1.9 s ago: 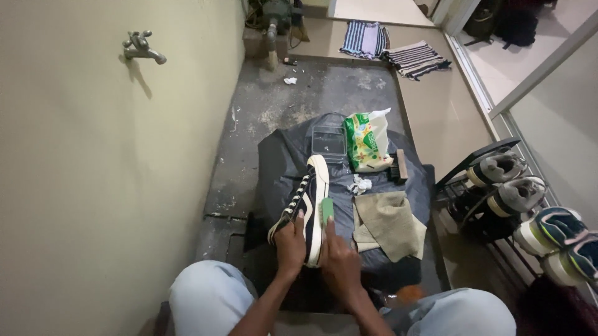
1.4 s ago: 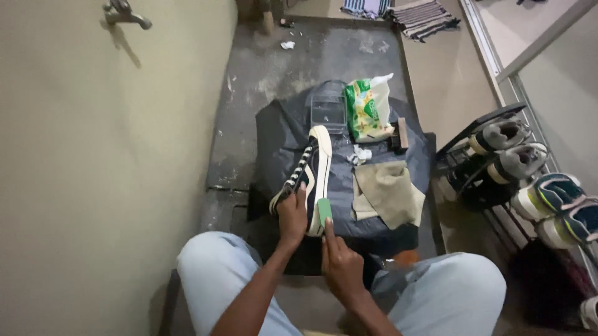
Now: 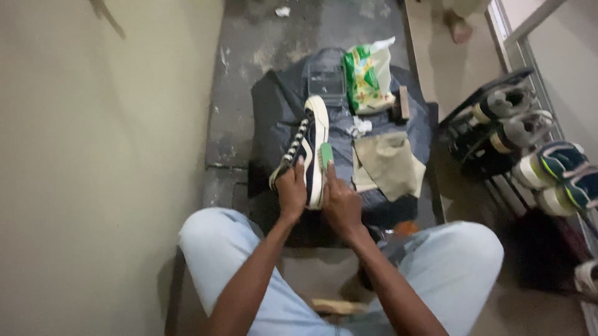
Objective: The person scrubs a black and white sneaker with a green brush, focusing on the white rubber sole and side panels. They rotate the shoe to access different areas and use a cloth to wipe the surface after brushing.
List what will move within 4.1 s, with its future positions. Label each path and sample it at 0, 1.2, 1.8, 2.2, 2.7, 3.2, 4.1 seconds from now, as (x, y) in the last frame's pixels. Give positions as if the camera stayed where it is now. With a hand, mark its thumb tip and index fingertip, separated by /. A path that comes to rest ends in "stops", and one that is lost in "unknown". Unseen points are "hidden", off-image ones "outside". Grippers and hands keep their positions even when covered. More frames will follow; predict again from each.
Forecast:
green scrubbing brush: (327, 158) (326, 147) (323, 186) (323, 142) (323, 186) (323, 180) (317, 104)
right hand: (326, 185)/(327, 164) (326, 175)/(327, 153) (324, 214)/(324, 194) (322, 167)/(323, 146) (324, 215)/(323, 195) (322, 207)/(322, 186) (319, 127)/(317, 109)

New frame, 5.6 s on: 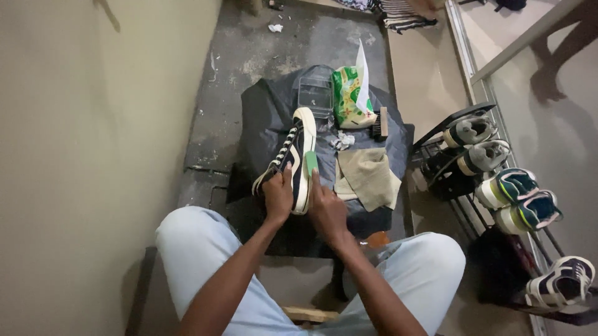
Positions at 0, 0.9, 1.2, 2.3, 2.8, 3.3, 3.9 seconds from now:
green scrubbing brush: (312, 165) (310, 164) (309, 202) (320, 99) (320, 99) (326, 97) (335, 109)
left hand: (288, 167)/(287, 190) (288, 164)/(287, 188) (288, 163)/(288, 188) (289, 165)/(288, 190) (290, 166)/(287, 190) (294, 165)/(293, 190) (299, 174)/(293, 193)
right hand: (313, 193)/(313, 171) (311, 193)/(311, 172) (312, 231)/(309, 211) (321, 120)/(321, 106) (322, 116)/(323, 104) (327, 112)/(328, 102) (335, 121)/(340, 109)

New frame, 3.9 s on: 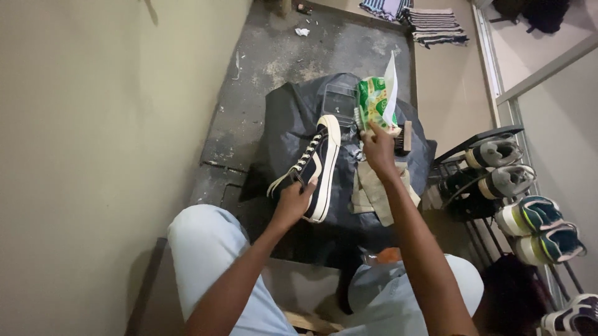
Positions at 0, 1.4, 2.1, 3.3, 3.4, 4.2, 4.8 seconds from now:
black and white sneaker: (314, 167) (337, 172) (339, 165) (351, 180) (350, 180) (350, 173) (350, 172)
green scrubbing brush: (362, 119) (380, 175) (370, 171) (390, 177) (389, 179) (386, 168) (386, 169)
left hand: (321, 182)/(312, 200) (345, 144)/(341, 156) (349, 136)/(343, 154) (372, 160)/(365, 172) (369, 157)/(365, 169) (365, 140)/(352, 162) (365, 134)/(349, 158)
right hand: (361, 131)/(367, 120) (385, 196)/(389, 173) (374, 185)/(374, 169) (394, 193)/(394, 173) (393, 191)/(395, 172) (388, 185)/(388, 170) (396, 182)/(393, 164)

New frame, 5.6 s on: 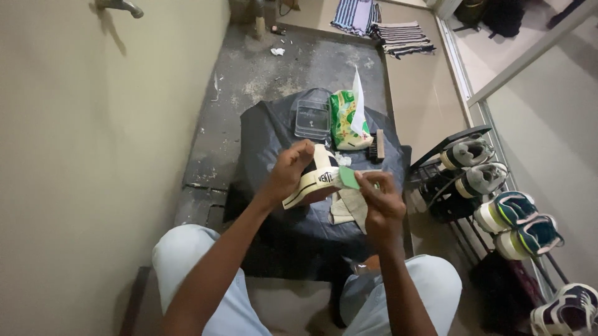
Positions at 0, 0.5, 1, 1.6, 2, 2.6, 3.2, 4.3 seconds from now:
black and white sneaker: (312, 177) (321, 178) (322, 179) (309, 186) (299, 190) (291, 191) (290, 187) (287, 187)
green scrubbing brush: (349, 178) (367, 176) (365, 181) (366, 189) (331, 192) (323, 192) (324, 188) (333, 187)
left hand: (316, 148)/(319, 160) (325, 163)/(324, 165) (320, 159)/(319, 171) (337, 164)/(326, 175) (339, 167)/(329, 175) (334, 173)/(330, 178) (277, 215)/(282, 183) (275, 204)/(280, 185)
right hand: (363, 189)/(359, 171) (372, 191)/(373, 174) (375, 191)/(374, 175) (384, 194)/(377, 184) (366, 193)/(344, 187) (348, 198)/(331, 189) (351, 194)/(332, 185) (348, 188)/(342, 188)

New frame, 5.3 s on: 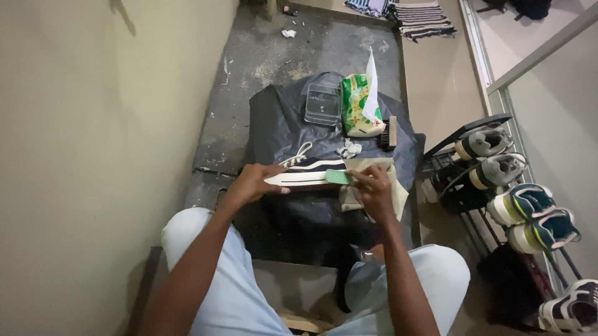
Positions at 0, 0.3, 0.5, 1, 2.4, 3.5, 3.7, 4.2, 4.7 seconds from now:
green scrubbing brush: (340, 177) (315, 179) (335, 176) (331, 177) (295, 181) (314, 180) (289, 181) (292, 180) (338, 179)
right hand: (353, 182)/(349, 172) (332, 181)/(324, 172) (350, 180)/(344, 169) (349, 179)/(342, 170) (313, 182)/(304, 173) (331, 184)/(322, 174) (309, 184)/(298, 176) (312, 182)/(300, 178) (353, 185)/(348, 174)

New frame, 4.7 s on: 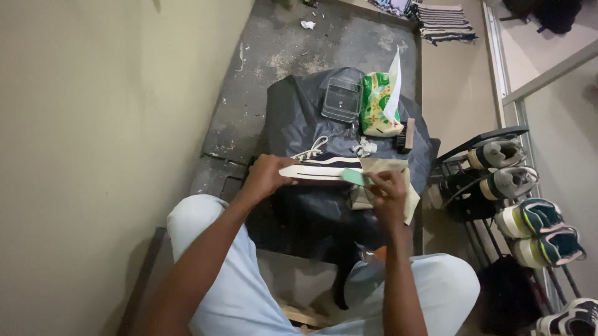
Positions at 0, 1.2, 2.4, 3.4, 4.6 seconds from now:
green scrubbing brush: (355, 177) (325, 174) (329, 172) (311, 174) (338, 174)
right hand: (369, 185)/(366, 173) (340, 180)/(335, 167) (346, 174)/(340, 167) (329, 178)/(320, 169) (354, 182)/(349, 170)

